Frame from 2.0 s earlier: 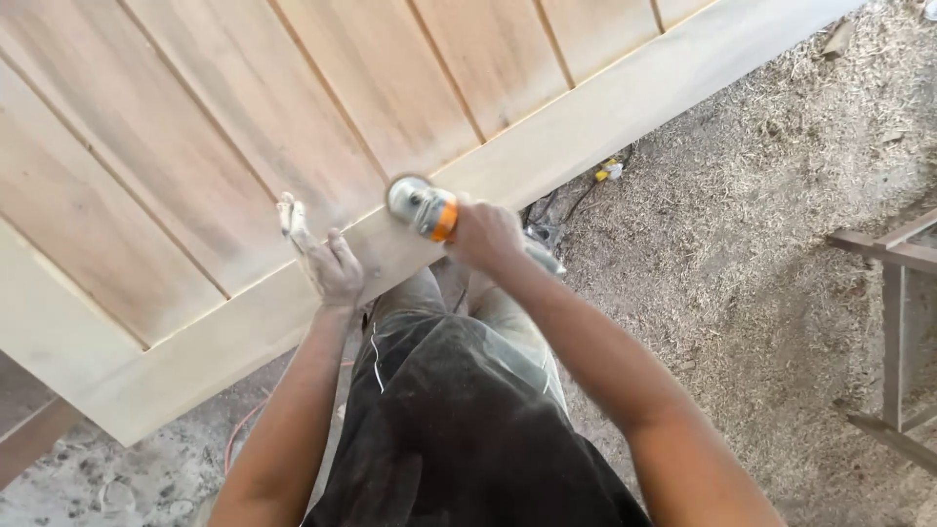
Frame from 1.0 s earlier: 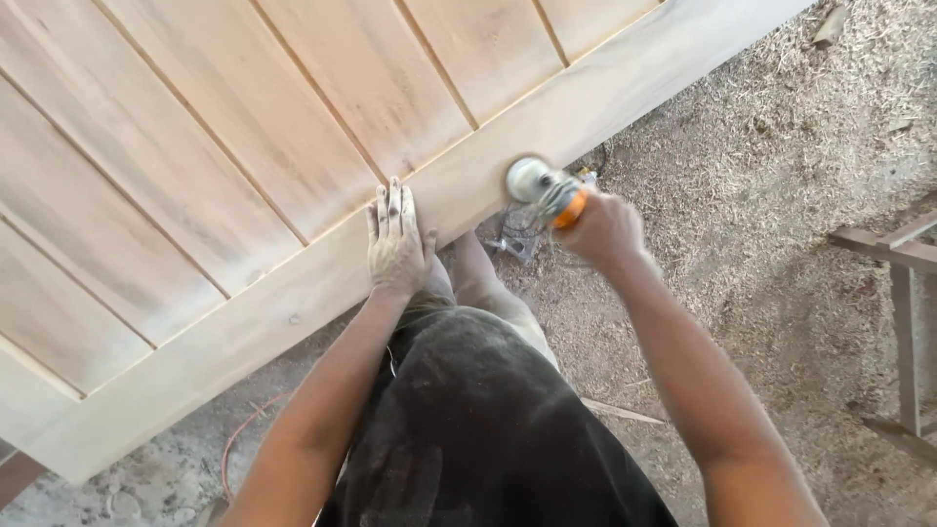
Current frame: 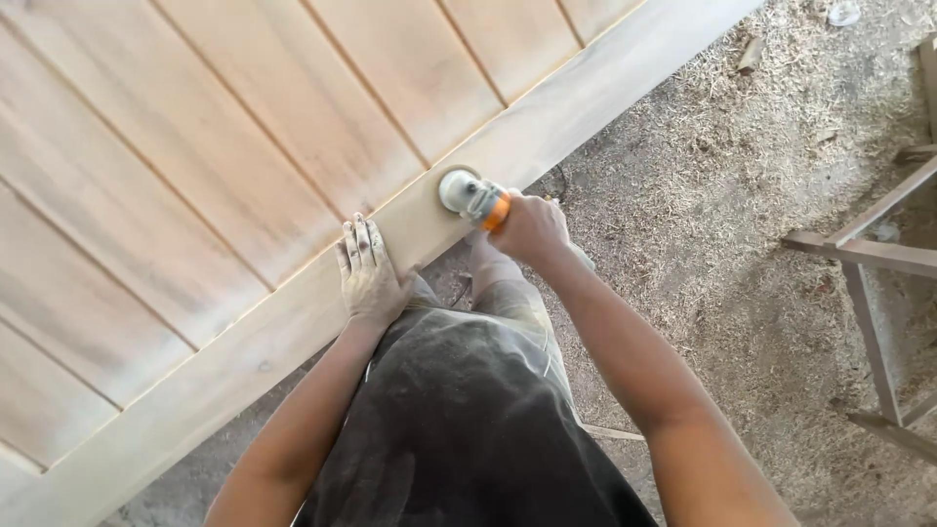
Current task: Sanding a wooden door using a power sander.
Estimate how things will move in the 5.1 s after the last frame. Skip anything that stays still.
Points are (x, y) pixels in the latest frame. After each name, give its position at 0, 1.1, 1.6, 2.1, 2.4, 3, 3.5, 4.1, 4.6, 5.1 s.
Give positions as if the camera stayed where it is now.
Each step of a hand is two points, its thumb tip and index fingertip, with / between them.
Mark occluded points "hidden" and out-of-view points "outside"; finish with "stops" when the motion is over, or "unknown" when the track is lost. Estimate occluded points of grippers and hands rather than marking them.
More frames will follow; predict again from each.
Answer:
orange corded disc sander: (489, 208) (665, 113) (615, 155) (722, 85) (751, 66) (653, 86) (703, 6) outside outside (643, 108)
left hand: (417, 265)/(368, 220) (519, 161)/(509, 118) (520, 191)/(470, 140) (593, 138)/(547, 83) (617, 118)/(571, 64) (548, 121)/(520, 84) (592, 91)/(561, 50) (733, 22)/outside (693, 41)/outside (476, 264)/(439, 294)
right hand: (488, 229)/(508, 215) (656, 137)/(677, 125) (621, 178)/(632, 158) (720, 112)/(741, 94) (745, 89)/(764, 73) (659, 109)/(679, 96) (706, 31)/(724, 18) outside outside (662, 138)/(664, 111)

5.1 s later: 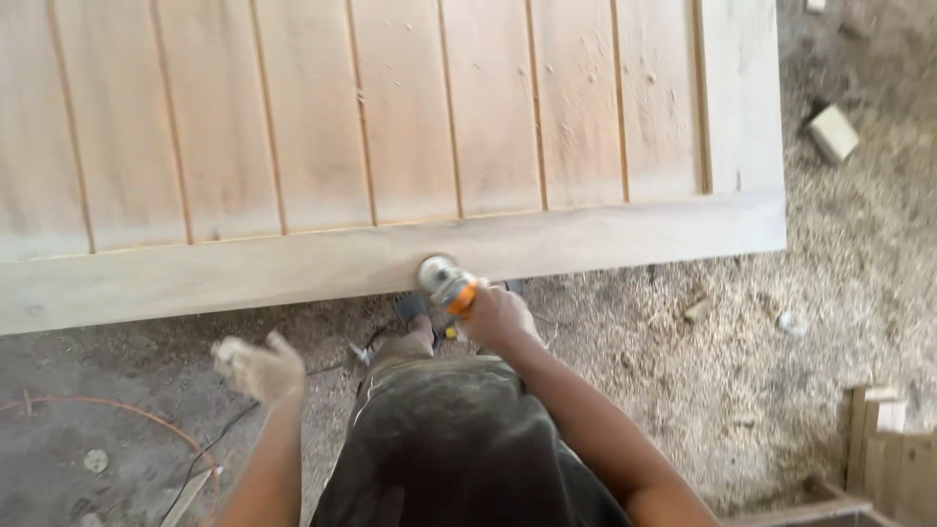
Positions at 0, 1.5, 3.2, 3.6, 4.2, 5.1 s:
orange corded disc sander: (460, 293) outside outside outside outside outside
left hand: (274, 335)/(218, 339) outside outside outside outside outside
right hand: (459, 325)/(478, 305) outside unknown

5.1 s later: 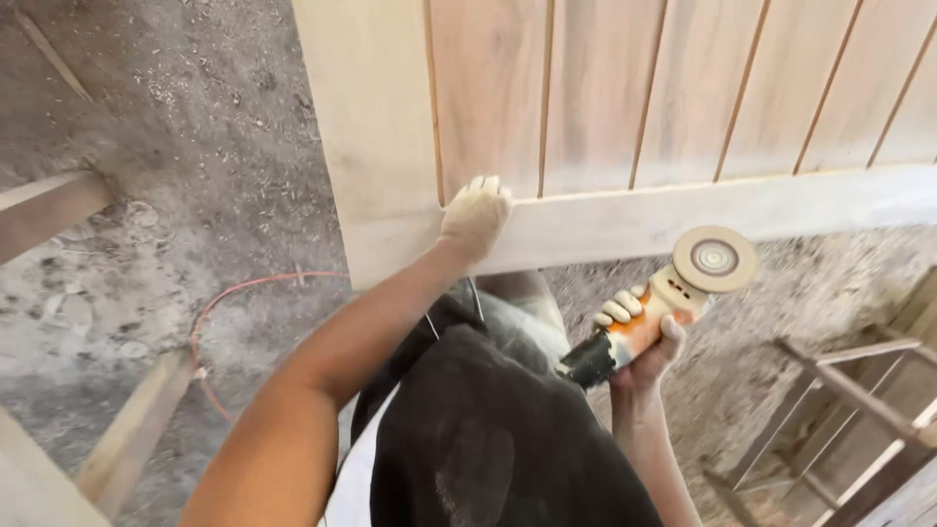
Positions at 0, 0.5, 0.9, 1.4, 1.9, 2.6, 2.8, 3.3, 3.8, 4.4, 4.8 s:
orange corded disc sander: (659, 310) (628, 222) (619, 191) (623, 116) (536, 150) (515, 164) (512, 158) (522, 165) (582, 155) (713, 146) (802, 140)
left hand: (497, 217)/(501, 212) (532, 322)/(518, 301) (553, 301)/(546, 295) (598, 314)/(587, 312) (581, 323)/(588, 339) (607, 352)/(613, 359) (621, 349)/(629, 356) (635, 350)/(645, 360) (679, 346)/(681, 353) (832, 353)/(820, 357) (936, 330)/(918, 339)
right hand: (671, 327)/(647, 302) (645, 217)/(618, 205) (623, 179)/(604, 182) (628, 75)/(606, 98) (520, 151)/(522, 151) (497, 162)/(503, 168) (492, 159)/(496, 160) (502, 169)/(505, 164) (564, 159)/(566, 156) (701, 149)/(690, 146) (798, 142)/(783, 133)

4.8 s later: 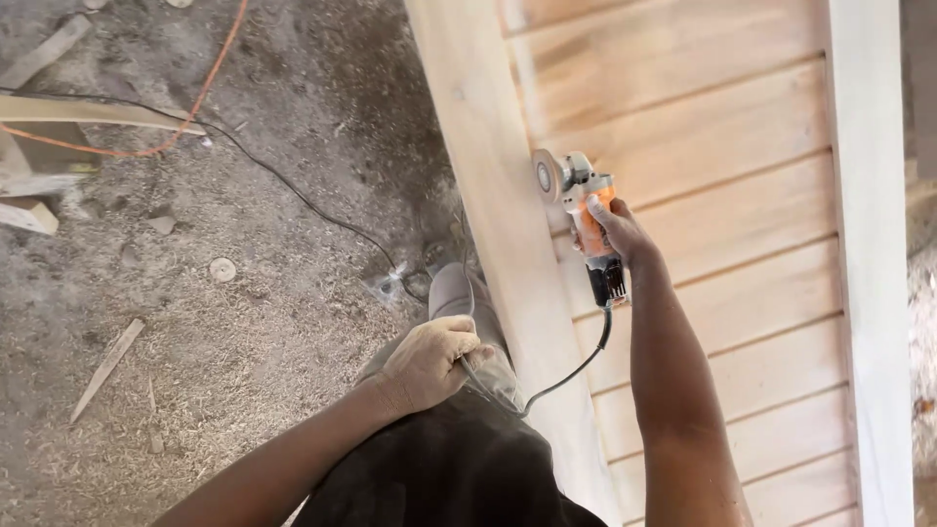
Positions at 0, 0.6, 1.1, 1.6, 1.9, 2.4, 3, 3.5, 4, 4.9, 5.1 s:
orange corded disc sander: (589, 217) (622, 347) (647, 434) (662, 511) outside outside outside outside outside outside outside
left hand: (491, 352)/(466, 362) outside outside outside outside outside outside outside outside outside outside
right hand: (591, 196)/(586, 207) (622, 336)/(613, 333) (645, 430)/(637, 424) (661, 508)/(657, 493) outside outside outside outside outside outside outside

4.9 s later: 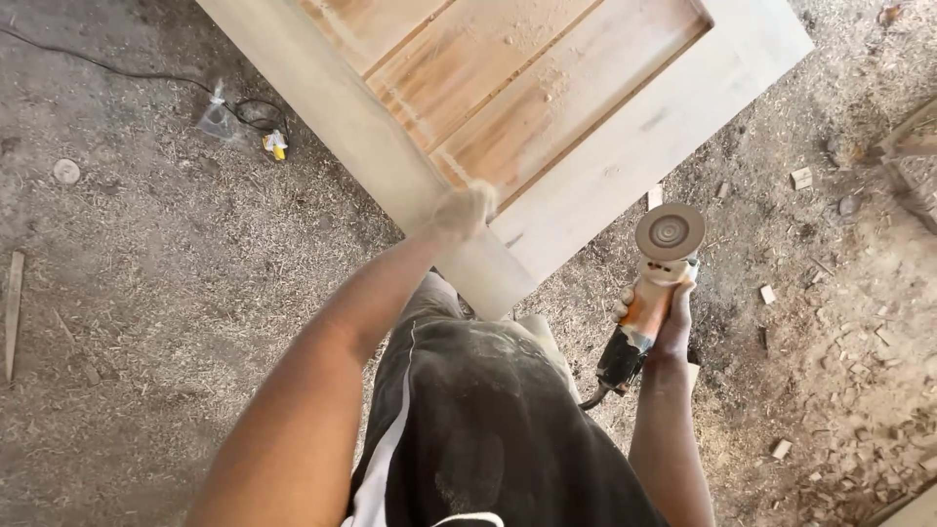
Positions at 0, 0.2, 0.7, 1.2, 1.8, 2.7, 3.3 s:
orange corded disc sander: (653, 297) (639, 299) (604, 279) (600, 225) (644, 120) (629, 176) (399, 220)
left hand: (482, 206)/(483, 202) (482, 184)/(482, 174) (472, 272)/(479, 216) (502, 220)/(495, 213) (566, 188)/(560, 160) (566, 293)/(568, 315) (208, 454)/(233, 444)
right hand: (694, 277)/(643, 264) (679, 274)/(630, 270) (626, 251)/(598, 258) (618, 204)/(592, 213) (664, 85)/(620, 122) (641, 143)/(607, 167) (412, 184)/(382, 210)

